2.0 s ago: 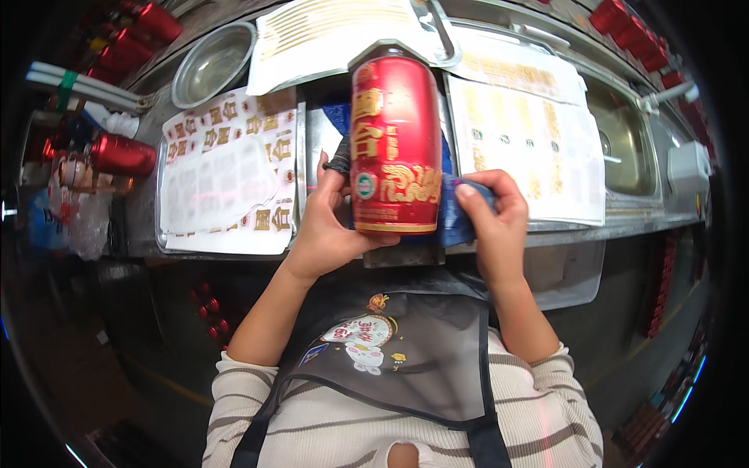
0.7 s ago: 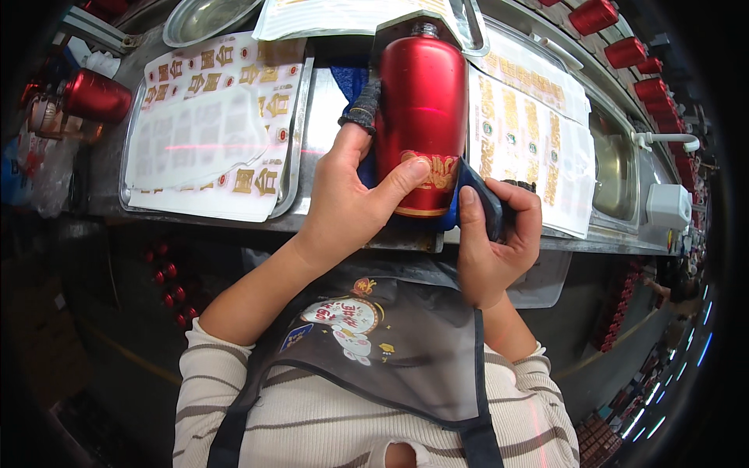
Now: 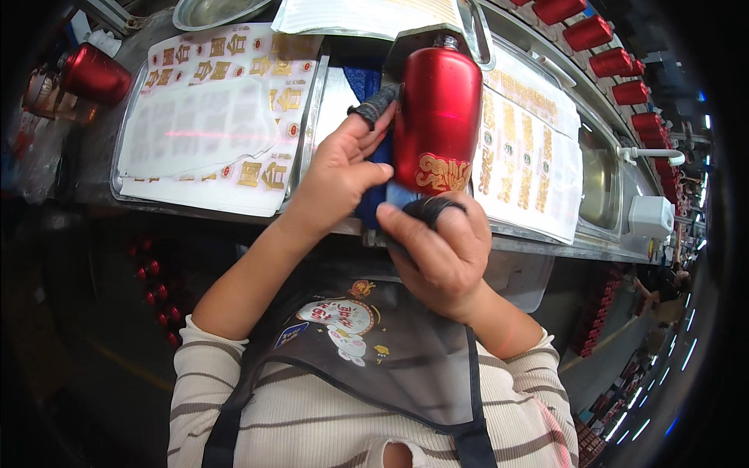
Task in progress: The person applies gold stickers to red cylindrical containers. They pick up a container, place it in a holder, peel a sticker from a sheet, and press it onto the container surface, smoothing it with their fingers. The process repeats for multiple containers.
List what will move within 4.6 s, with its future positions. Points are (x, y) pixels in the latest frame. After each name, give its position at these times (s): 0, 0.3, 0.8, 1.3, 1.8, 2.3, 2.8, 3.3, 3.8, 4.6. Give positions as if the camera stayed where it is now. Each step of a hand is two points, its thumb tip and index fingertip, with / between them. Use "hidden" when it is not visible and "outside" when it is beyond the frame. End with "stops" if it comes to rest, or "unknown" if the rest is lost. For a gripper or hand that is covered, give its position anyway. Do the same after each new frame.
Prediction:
red bottle with gold decals: (437, 119) (436, 126) (432, 126) (425, 123) (427, 128) (434, 125) (425, 127) (424, 126) (420, 127) (329, 157)
blue scraper card: (404, 201) (362, 239) (457, 180) (463, 203) (438, 229) (484, 195) (472, 195) (489, 169) (480, 205) hidden
left hand: (391, 166)/(391, 97) (355, 148)/(359, 90) (379, 229)/(411, 166) (428, 208)/(443, 149) (406, 209)/(403, 121) (425, 211)/(415, 130) (407, 211)/(378, 127) (398, 209)/(384, 128) (341, 16)/(354, 46) (263, 61)/(266, 54)
right hand: (399, 234)/(388, 210) (376, 257)/(343, 260) (468, 197)/(472, 179) (458, 207)/(476, 189) (454, 219)/(466, 211) (486, 176)/(490, 172) (474, 173)/(479, 174) (482, 155)/(492, 151) (482, 202)/(493, 179) (390, 254)/(399, 105)

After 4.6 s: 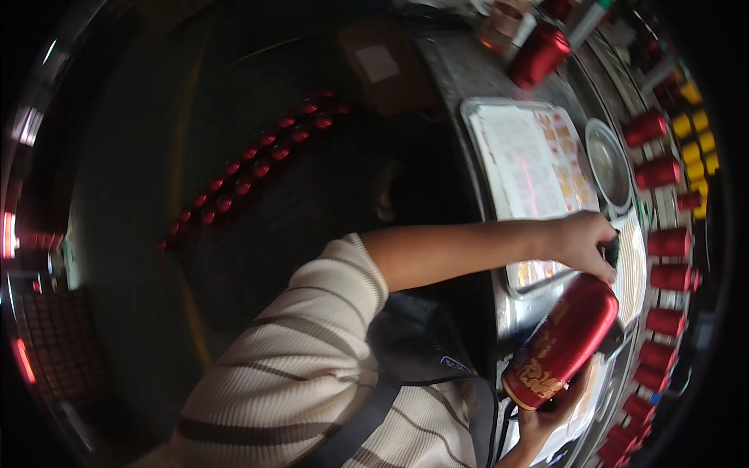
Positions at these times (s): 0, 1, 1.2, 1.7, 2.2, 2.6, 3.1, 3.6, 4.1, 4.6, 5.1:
red bottle with gold decals: (562, 339) (184, 214) (187, 195) (187, 195) hidden hidden hidden hidden hidden hidden hidden
blue scraper card: hidden hidden hidden hidden (505, 453) (507, 453) (573, 419) (620, 383) (651, 351) (655, 336) (643, 359)
plain red bottle: (538, 56) (538, 56) (538, 56) (538, 56) (557, 75) (571, 83) (547, 403) (550, 376) (558, 373) stops
plain red bottle: hidden hidden hidden hidden hidden hidden hidden (680, 331) (680, 331) (668, 331) (658, 349)
plain red bottle: hidden hidden hidden hidden hidden hidden hidden (685, 282) (685, 282) (667, 287) (653, 316)
left hand: (605, 286)/(601, 272) (196, 224)/(194, 227) (198, 221)/(198, 222) (266, 155)/(264, 157) (584, 67)/(555, 42) (600, 85)/(579, 46) (587, 409)/(590, 379) (573, 400)/(585, 354) (691, 294)/(691, 266) (685, 302)/(684, 283) (671, 334)/(676, 311)
right hand: (514, 389)/(586, 356) (468, 269)/(481, 270) (486, 285)/(500, 292) (476, 293)/(472, 307) (536, 426)/(525, 425) (540, 427)/(537, 423) (492, 414)/(557, 415) (502, 394)/(553, 401) (672, 330)/(681, 350) (673, 313)/(674, 330) (662, 338)/(663, 350)

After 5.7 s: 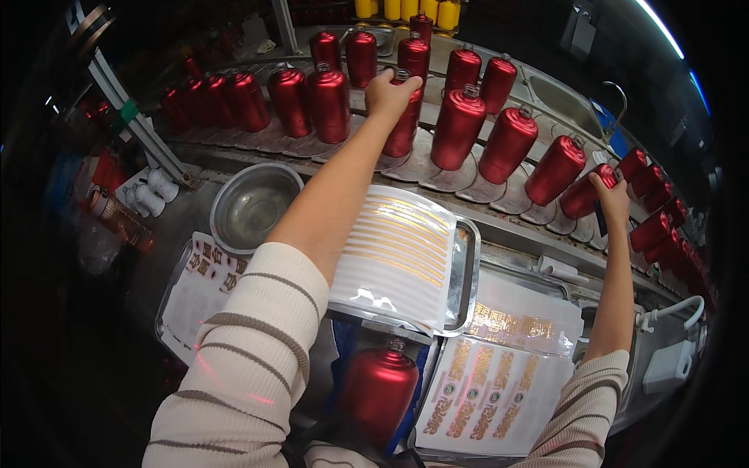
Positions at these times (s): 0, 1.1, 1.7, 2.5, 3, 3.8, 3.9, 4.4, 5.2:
blue scraper card: (602, 218) (225, 233) (209, 195) (484, 460) (467, 455) outside outside outside outside
plain red bottle: (586, 193) (154, 228) (185, 200) hidden hidden hidden (196, 188) stops
plain red bottle: (400, 117) (168, 206) (164, 213) stops
translucent white cover sheet: (193, 310) (193, 310) (193, 310) (188, 321) (187, 322) (152, 320) (146, 319) outside hidden
left hand: (418, 80)/(397, 84) (141, 181)/(141, 182) (164, 272)/(158, 262) (241, 360)/(238, 347) (238, 354)/(234, 347) (124, 260)/(114, 262) (166, 326)/(150, 318) (249, 312)/(255, 289) (254, 292)/(260, 275)
right hand: (593, 174)/(616, 179) (154, 204)/(213, 145) (171, 190)/(201, 161) (477, 412)/(511, 352) (453, 411)/(482, 361) (200, 367)/(210, 304) (196, 348)/(197, 305) outside outside

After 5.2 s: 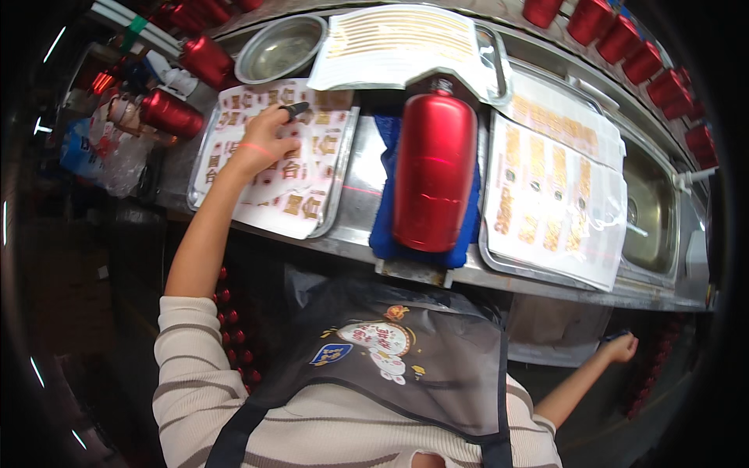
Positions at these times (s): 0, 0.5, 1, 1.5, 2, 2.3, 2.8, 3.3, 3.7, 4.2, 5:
blue scraper card: (613, 338) (576, 246) (547, 250) (501, 257) (477, 244) (480, 242) (483, 246) (486, 250) (488, 253) (485, 251) (477, 58)
gold character decal: hidden (291, 132) (288, 73) (272, 67) (355, 172) (359, 164) (287, 59) (291, 70) (273, 62) stops
thin gold strip decal: hidden hidden hidden hidden hidden hidden hidden hidden hidden (393, 61) (415, 4)
left hand: (288, 140)/(291, 121) (293, 129)/(286, 127) (284, 57)/(279, 52) (267, 58)/(265, 54) (350, 150)/(355, 122) (357, 148)/(360, 127) (273, 40)/(268, 42) (277, 59)/(270, 53) (337, 64)/(312, 67) (319, 68)/(304, 66) outside
right hand: (631, 332)/(633, 334) (594, 197)/(610, 168) (556, 208)/(568, 175) (460, 278)/(486, 188) (455, 246)/(464, 171) (460, 249)/(467, 174) (461, 256)/(479, 184) (459, 266)/(480, 197) (464, 269)/(478, 198) (459, 272)/(471, 196) (434, 33)/(414, 28)

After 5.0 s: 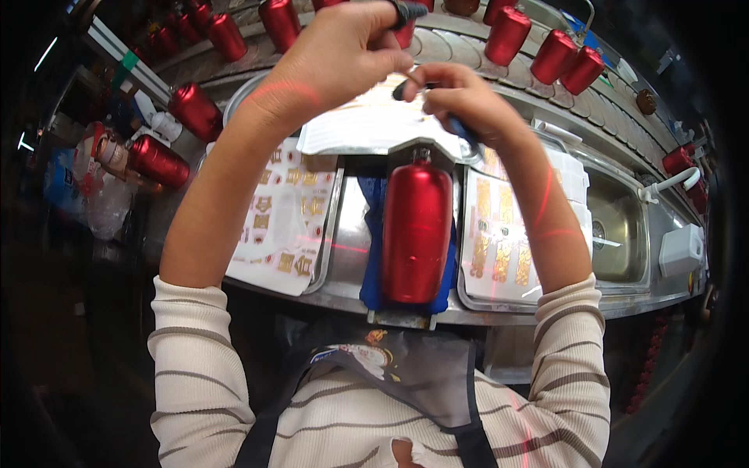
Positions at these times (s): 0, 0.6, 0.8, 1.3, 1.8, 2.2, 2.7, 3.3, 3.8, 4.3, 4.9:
thin gold strip decal: (412, 77) (434, 296) (414, 296) (418, 287) (424, 290) (421, 288) (425, 290) (425, 288) (416, 283) (419, 285) (421, 288)
left hand: (406, 60)/(394, 52) (402, 299)/(403, 276) (382, 293)/(382, 270) (383, 278)/(379, 240) (406, 286)/(390, 231) (420, 296)/(399, 246) (413, 290)/(400, 243) (414, 287)/(400, 244) (407, 316)/(401, 294) (389, 313)/(380, 293) (381, 312)/(391, 285)
right hand: (425, 105)/(407, 96) (462, 305)/(467, 306) (442, 303)/(447, 302) (445, 295)/(451, 299) (447, 296)/(454, 301) (441, 294)/(451, 298) (433, 290)/(451, 297) (430, 290)/(452, 296) (431, 288)/(452, 296) (441, 289)/(451, 293) (447, 291)/(450, 293)

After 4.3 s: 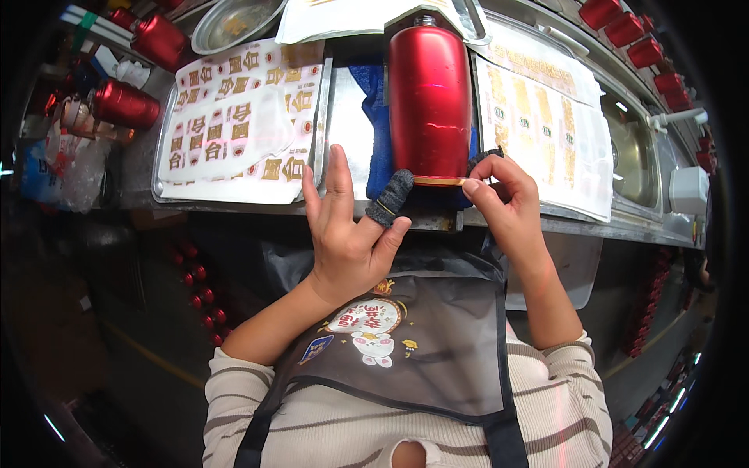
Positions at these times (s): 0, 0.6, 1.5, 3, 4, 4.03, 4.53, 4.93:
left hand: (402, 221)/(387, 198) (392, 221)/(402, 181) (394, 218)/(392, 175) (396, 205)/(416, 179) (393, 207)/(408, 181) (398, 207)/(412, 182) (416, 193)/(407, 143) (398, 210)/(404, 185)

